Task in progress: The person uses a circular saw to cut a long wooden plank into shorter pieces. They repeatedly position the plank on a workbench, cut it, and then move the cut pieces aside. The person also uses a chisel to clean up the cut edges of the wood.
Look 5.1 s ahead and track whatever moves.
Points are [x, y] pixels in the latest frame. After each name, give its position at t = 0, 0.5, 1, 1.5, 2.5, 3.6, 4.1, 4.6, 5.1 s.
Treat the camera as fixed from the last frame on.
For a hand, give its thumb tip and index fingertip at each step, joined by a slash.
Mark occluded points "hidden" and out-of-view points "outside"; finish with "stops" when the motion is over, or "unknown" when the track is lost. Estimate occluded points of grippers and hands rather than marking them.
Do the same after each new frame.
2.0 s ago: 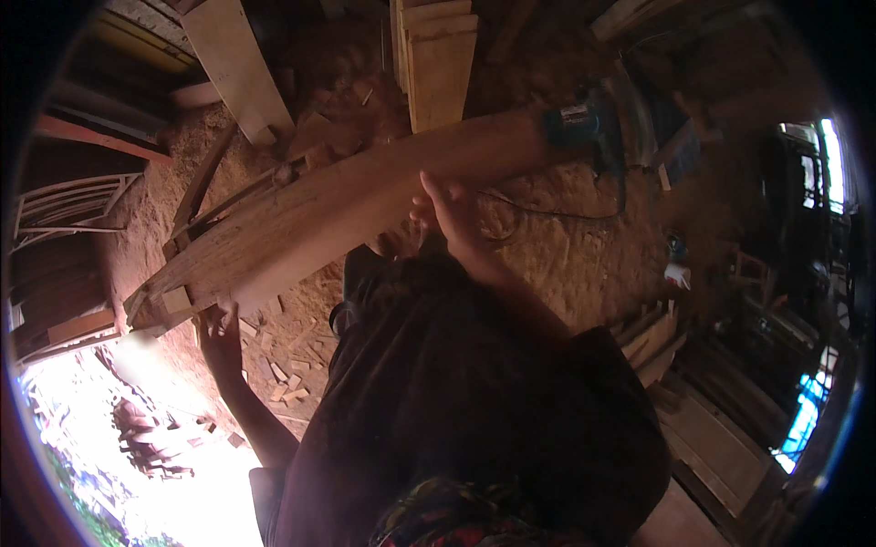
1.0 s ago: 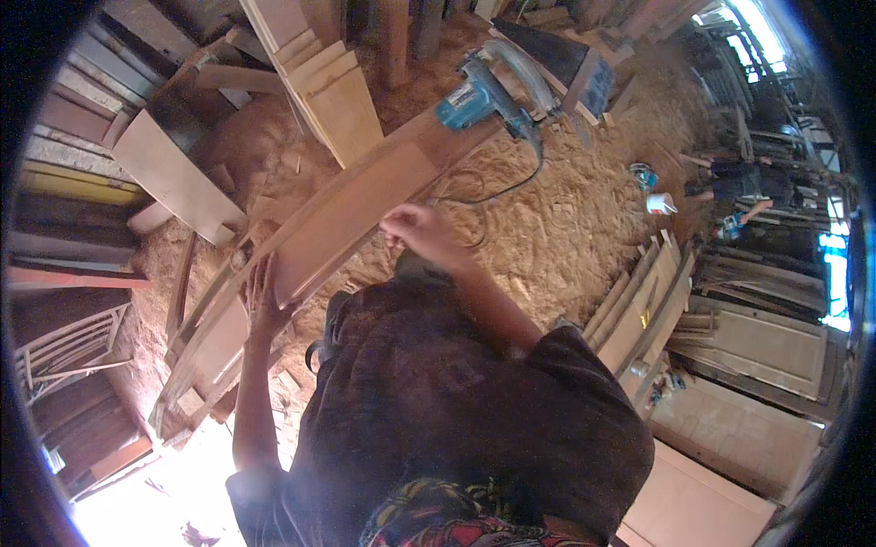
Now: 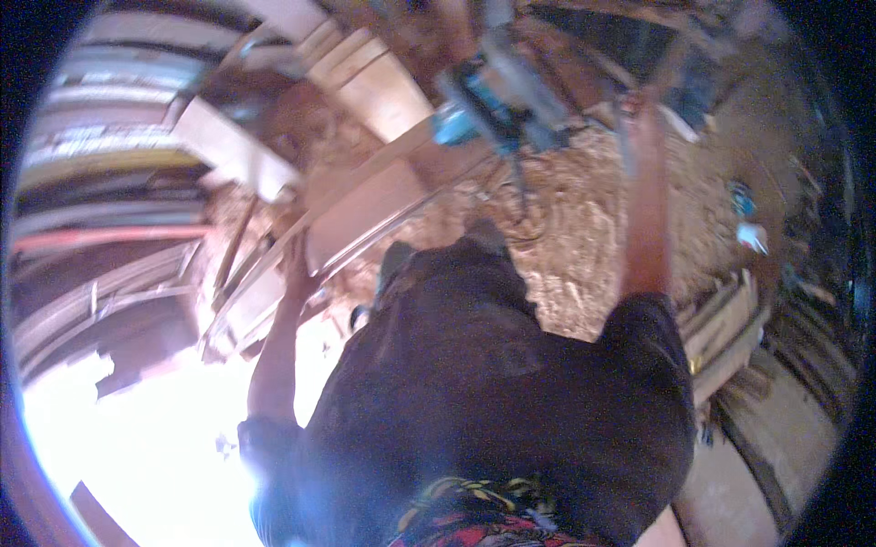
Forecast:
black triangular saw guide with wooden handle: [643, 55] [749, 73] [337, 219] [346, 180] [346, 181] [349, 189] [352, 194] stops
left hand: [334, 263]/[312, 221] [344, 255]/[316, 212] [264, 257]/[266, 249] [301, 241]/[292, 229] [300, 246]/[291, 236] [317, 237]/[288, 228] [319, 235]/[286, 230] [323, 227]/[287, 226] [322, 227]/[286, 225]
right hand: [667, 97]/[652, 100] [683, 147]/[658, 156] [385, 258]/[399, 269] [382, 228]/[392, 235] [379, 234]/[385, 239] [389, 236]/[394, 252] [390, 247]/[401, 260] [392, 246]/[397, 251] [495, 142]/[520, 114]

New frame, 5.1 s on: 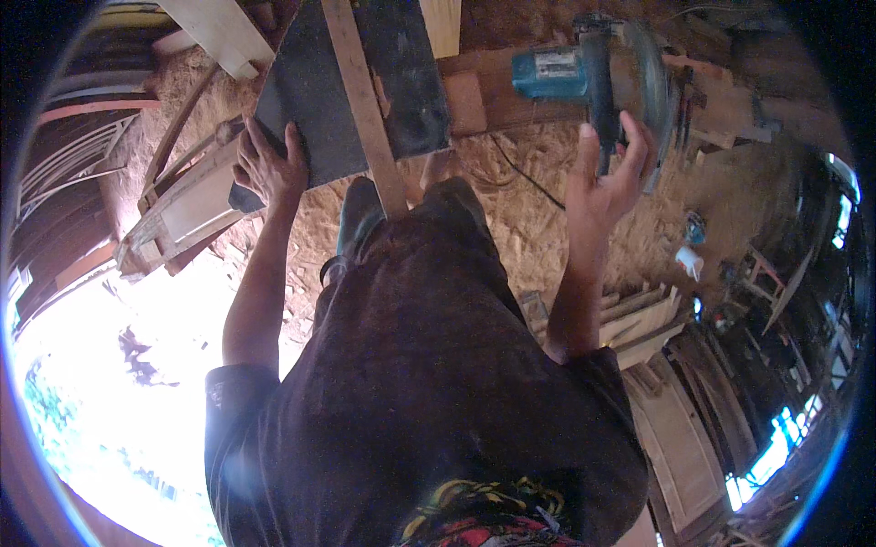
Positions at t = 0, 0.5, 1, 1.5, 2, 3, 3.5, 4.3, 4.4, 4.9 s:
teal circular saw: [593, 82] [607, 76] [480, 217] [426, 210] [420, 190] [393, 138] [367, 70] [610, 71] [608, 73] [594, 74]
left hand: [293, 129]/[246, 120] [295, 129]/[248, 121] [305, 115]/[256, 109] [307, 116]/[259, 110] [308, 118]/[259, 112] [313, 124]/[265, 114] [312, 124]/[266, 113] [302, 129]/[257, 116] stops
right hand: [580, 126]/[614, 114] [594, 83]/[607, 84] [485, 229]/[497, 208] [413, 235]/[428, 219] [406, 223]/[425, 213] [385, 169]/[405, 152] [353, 74]/[377, 62] [596, 72]/[613, 76] [596, 74]/[618, 82] [570, 74]/[596, 74]

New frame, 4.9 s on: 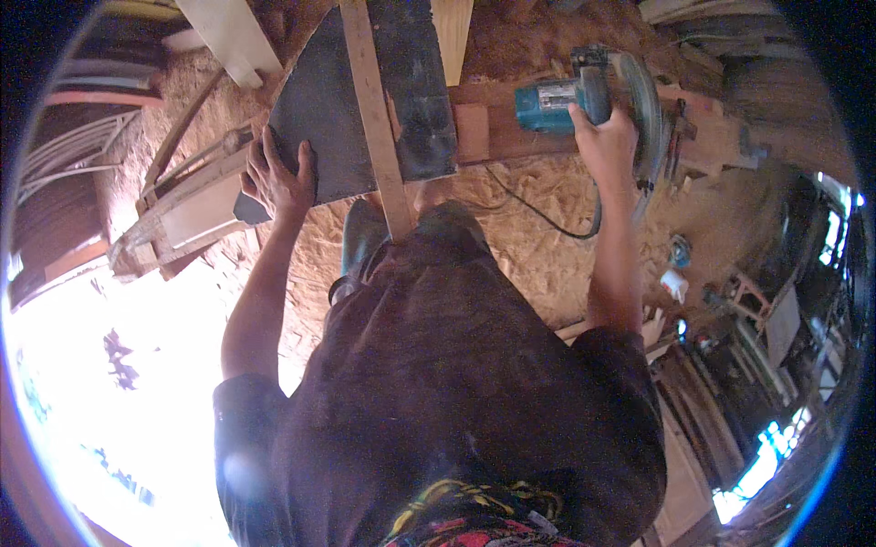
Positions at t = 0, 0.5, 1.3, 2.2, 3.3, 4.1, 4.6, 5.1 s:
stacked wooden planks: [199, 216] [199, 216] [199, 216] [309, 158] [330, 122] [246, 178] [195, 223] [200, 219]
black triangular saw guide with wooden handle: [359, 116] [357, 102] [341, 113] [639, 155] [715, 315] [452, 136] [391, 112] [351, 95]
teal circular saw: [594, 107] [607, 149] stops
small wooden offcut: [472, 131] [473, 126] [346, 49] hidden hidden hidden hidden hidden
left hand: [306, 145]/[264, 128] [308, 142]/[265, 125] [312, 136]/[269, 120] [316, 178]/[282, 136] [287, 117]/[279, 108] [288, 138]/[288, 129] [280, 150]/[276, 135] [268, 159]/[251, 136]
right hand: [572, 105]/[596, 106] [463, 135]/[489, 124] [399, 96]/[394, 83] [598, 256]/[588, 257] [651, 342]/[648, 336] [458, 222]/[449, 235] [429, 172]/[426, 190] [378, 162]/[376, 184]

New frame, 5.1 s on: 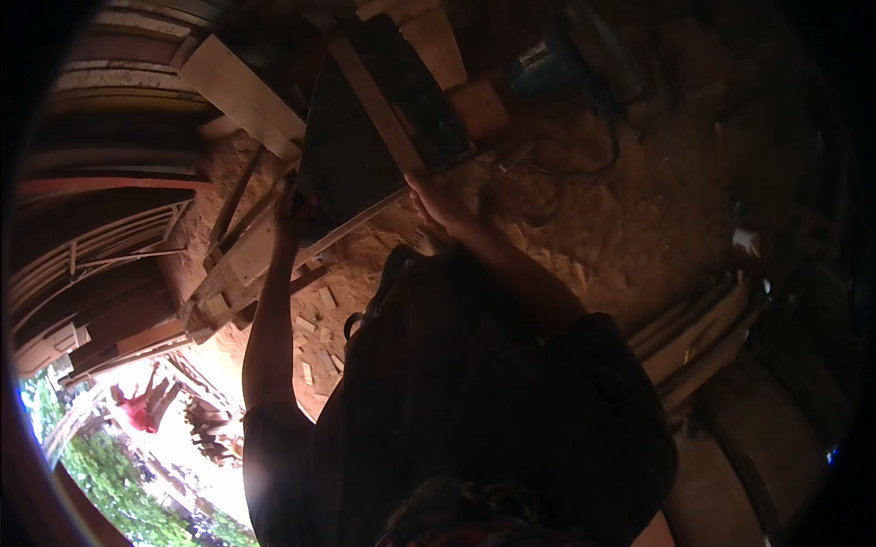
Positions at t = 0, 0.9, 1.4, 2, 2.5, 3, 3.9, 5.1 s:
black triangular saw guide with wooden handle: [370, 126] [373, 122] [371, 121] [373, 121] [374, 122] [374, 122] [374, 122] [388, 134]
teal circular saw: [572, 66] [572, 66] [572, 66] [572, 66] [572, 66] [572, 66] [572, 66] [556, 90]
left hand: [314, 200]/[295, 185] [308, 195]/[297, 184] [312, 196]/[296, 185] [311, 195]/[293, 183] [310, 194]/[298, 182] [324, 186]/[294, 171] [341, 172]/[290, 175] [355, 161]/[304, 168]
right hand: [407, 172]/[412, 194] [406, 170]/[412, 187] [406, 171]/[410, 183] [406, 166]/[406, 179] [403, 175]/[415, 189] [406, 193]/[402, 173] [413, 174]/[420, 199] [590, 99]/[593, 91]

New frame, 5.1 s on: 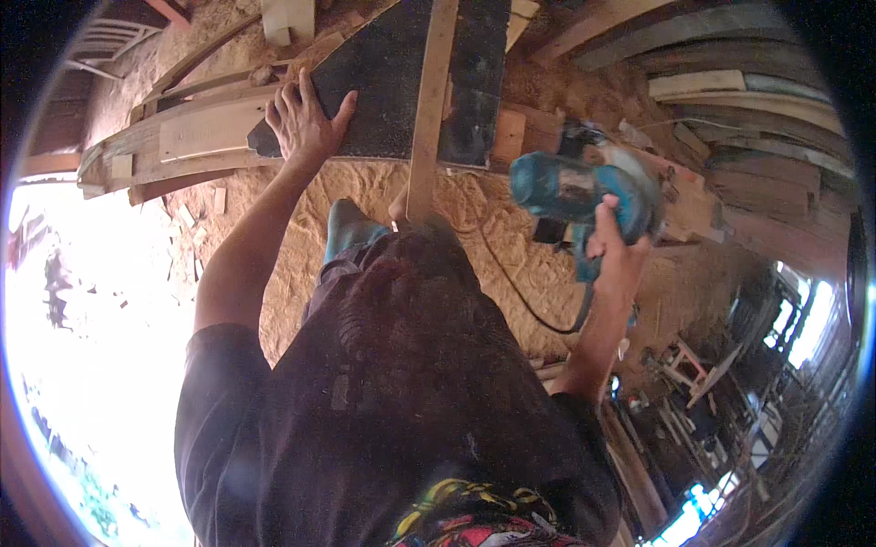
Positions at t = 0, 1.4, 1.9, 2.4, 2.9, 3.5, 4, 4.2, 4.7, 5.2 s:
teal circular saw: [595, 194] [471, 173] [474, 142] [474, 107] [501, 40] [621, 155] [617, 159] [612, 156] [606, 164] [606, 164]
right hand: [603, 209]/[607, 202] [453, 198]/[471, 196] [455, 167]/[475, 163] [457, 117]/[479, 119] [497, 33]/[508, 33] [612, 157]/[623, 160] [597, 157]/[615, 163] [597, 158]/[622, 156] [491, 141]/[522, 128] [483, 158]/[511, 151]

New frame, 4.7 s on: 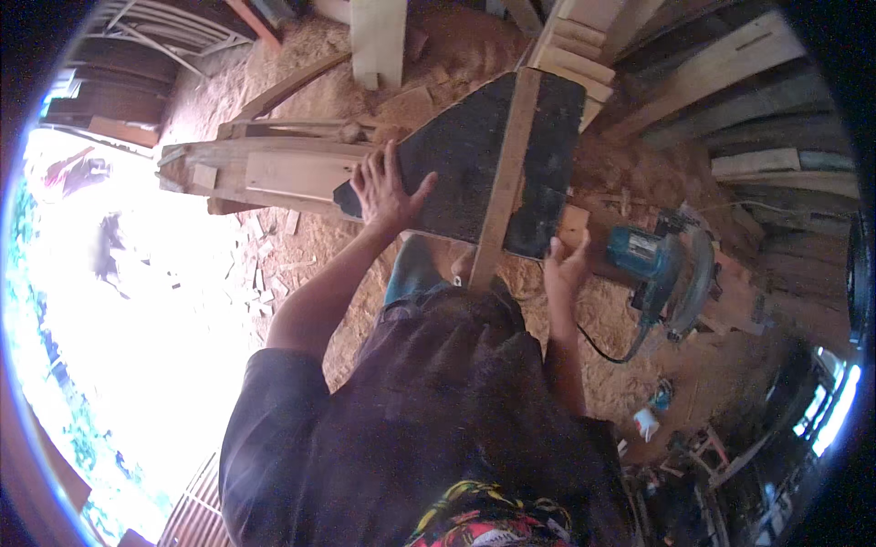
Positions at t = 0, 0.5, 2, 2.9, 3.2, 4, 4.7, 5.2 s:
stacked wooden planks: [294, 175] [294, 175] [431, 144] [370, 70] [309, 92] [401, 190] [335, 203] [285, 168]
black triangular saw guide with wooden handle: [479, 171] [485, 166] [697, 359] [713, 344] [745, 345] [749, 304] [515, 190] [471, 164]
left hand: [432, 175]/[388, 140] [435, 174]/[391, 137] [415, 148]/[412, 125] [343, 88]/[343, 73] [262, 41]/[288, 35] [375, 226]/[367, 202] [364, 186]/[363, 161] [374, 157]/[374, 138]
right hand: [556, 233]/[587, 223] [546, 250]/[573, 246] [638, 406]/[630, 395] [654, 412]/[652, 397] [673, 414]/[671, 397] [698, 395]/[694, 374] [521, 284]/[510, 283] [484, 241]/[484, 244]

